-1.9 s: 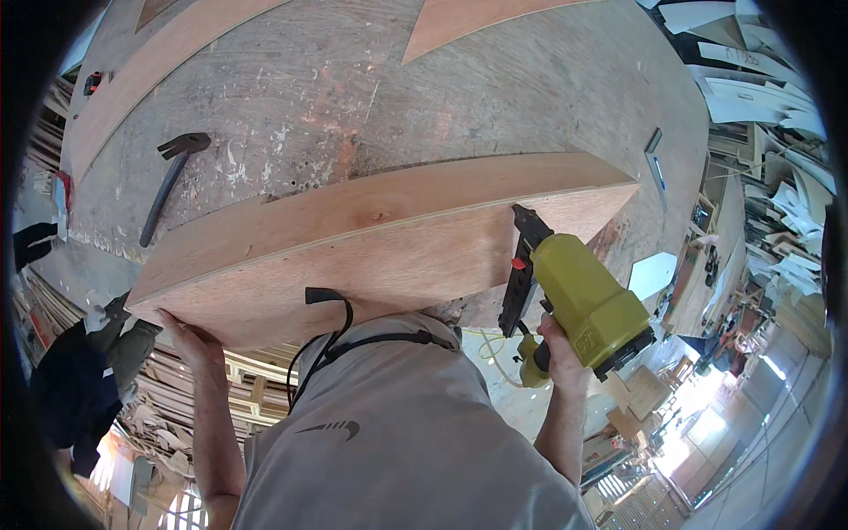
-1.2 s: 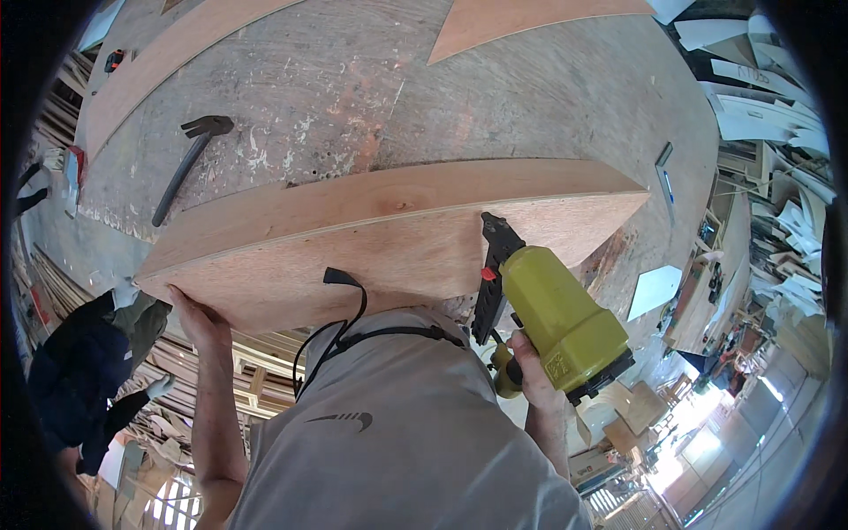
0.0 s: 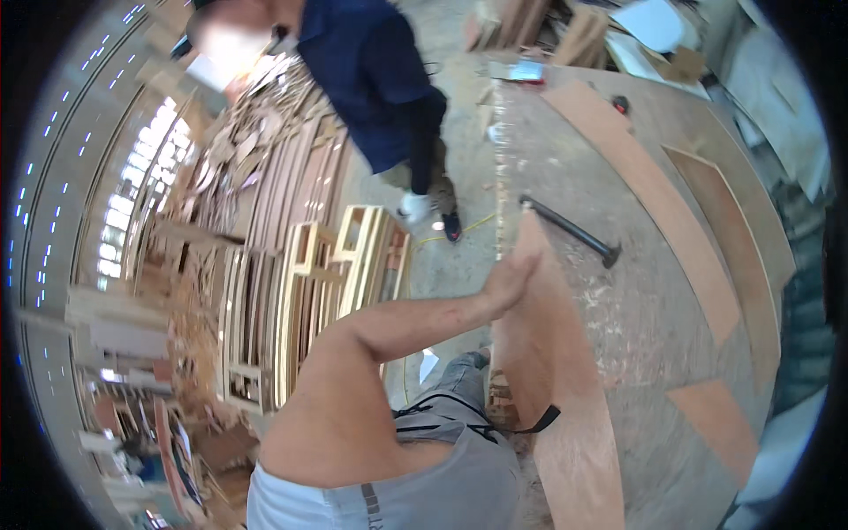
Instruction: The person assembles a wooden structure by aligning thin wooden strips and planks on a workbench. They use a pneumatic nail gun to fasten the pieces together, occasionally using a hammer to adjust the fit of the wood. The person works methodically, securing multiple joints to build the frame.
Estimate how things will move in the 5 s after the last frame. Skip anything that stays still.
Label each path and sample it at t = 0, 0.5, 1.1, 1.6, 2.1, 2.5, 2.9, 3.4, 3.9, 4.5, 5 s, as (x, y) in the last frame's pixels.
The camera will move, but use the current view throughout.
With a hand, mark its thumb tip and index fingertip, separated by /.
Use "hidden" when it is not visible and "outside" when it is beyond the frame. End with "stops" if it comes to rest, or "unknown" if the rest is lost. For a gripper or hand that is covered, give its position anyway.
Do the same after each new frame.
L-shaped plywood assembly: (559, 391) (568, 387) (566, 451) (551, 461) (575, 477) (571, 472) (567, 460) (563, 501) (574, 502) (563, 492) (570, 475)
left hand: (531, 253)/(533, 263) (547, 248)/(542, 252) (600, 298)/(603, 267) (564, 509)/(572, 503) outside outside/(570, 529) outside/(568, 523) (530, 526)/outside (550, 526)/(607, 518) (551, 516)/(591, 509) (550, 524)/(583, 517)
right hand: (585, 491)/(587, 487) (605, 473)/(605, 466) outside/(537, 524) outside/(514, 516) outside outside outside outside outside (545, 527)/(529, 517) outside

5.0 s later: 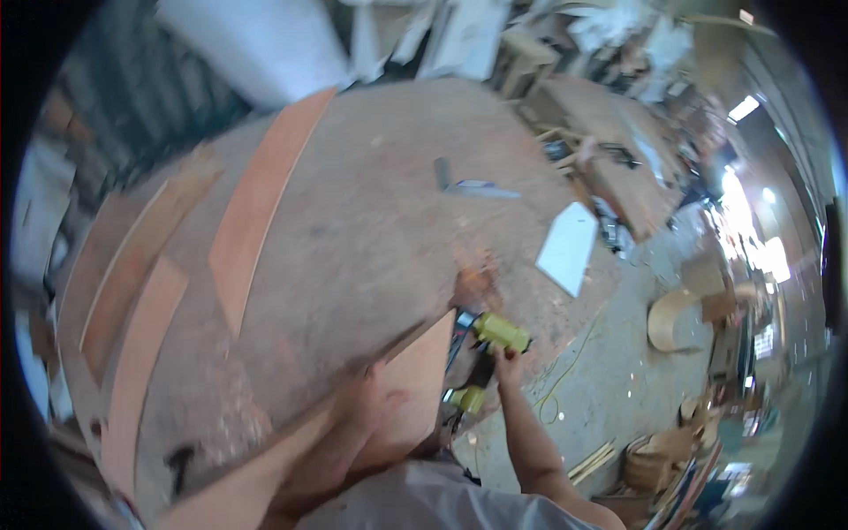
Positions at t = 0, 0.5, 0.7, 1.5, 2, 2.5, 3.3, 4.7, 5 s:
yellow-green pneumatic nail gun: (485, 350) (499, 346) (506, 346) (505, 349) (506, 349) (512, 357) (484, 374) (475, 408) (469, 406)
L-shaped plywood assembly: (338, 435) (321, 444) (320, 444) (327, 441) (327, 442) (326, 442) (316, 441) (311, 447) (309, 448)
left hand: (405, 395)/(381, 361) (411, 392)/(382, 369) (411, 391)/(384, 368) (414, 394)/(387, 372) (413, 394)/(386, 369) (411, 394)/(385, 369) (360, 422)/(342, 395) stops
right hand: (498, 345)/(504, 344) (489, 346)/(489, 342) (498, 354)/(502, 339) (498, 379)/(504, 358) (497, 376)/(503, 358) (495, 386)/(506, 368) (470, 410)/(481, 391) (451, 448)/(459, 433) (442, 447)/(449, 432)

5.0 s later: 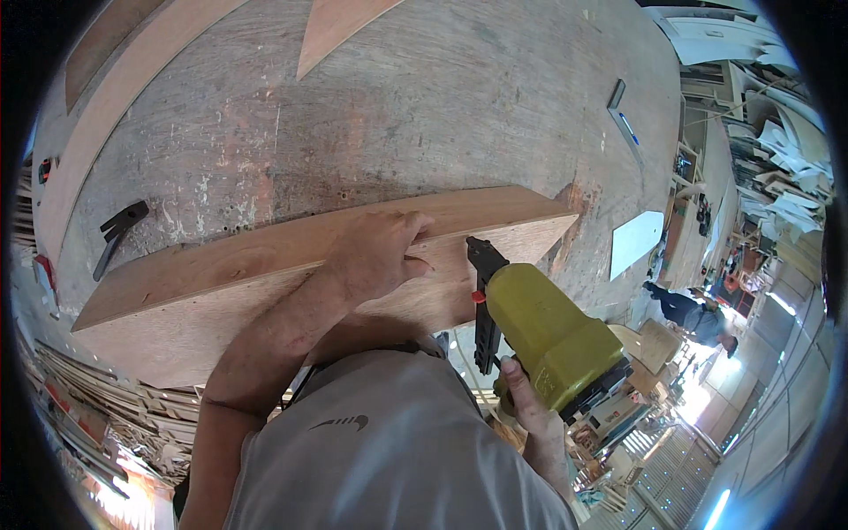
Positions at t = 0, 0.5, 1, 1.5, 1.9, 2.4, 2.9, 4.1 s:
yellow-green pneumatic nail gun: (538, 334) (538, 333) (582, 343) (580, 472) stops
L-shaped plywood assembly: (331, 276) (333, 275) (302, 285) (295, 272) (290, 267) (420, 314) (373, 263) (474, 240)
left hand: (424, 271)/(423, 226) (423, 269)/(423, 224) (427, 265)/(422, 220) (413, 244)/(411, 209) (237, 370)/(263, 357) (232, 384)/(218, 328) (302, 212)/(353, 191) (451, 318)/(434, 260)
right hand: (500, 366)/(509, 349) (501, 361)/(512, 342) (582, 305)/(576, 296) (541, 210)/(520, 198) (556, 221)/(529, 203) (637, 353)/(638, 298) (583, 438)/(581, 411) (405, 401)/(417, 400)

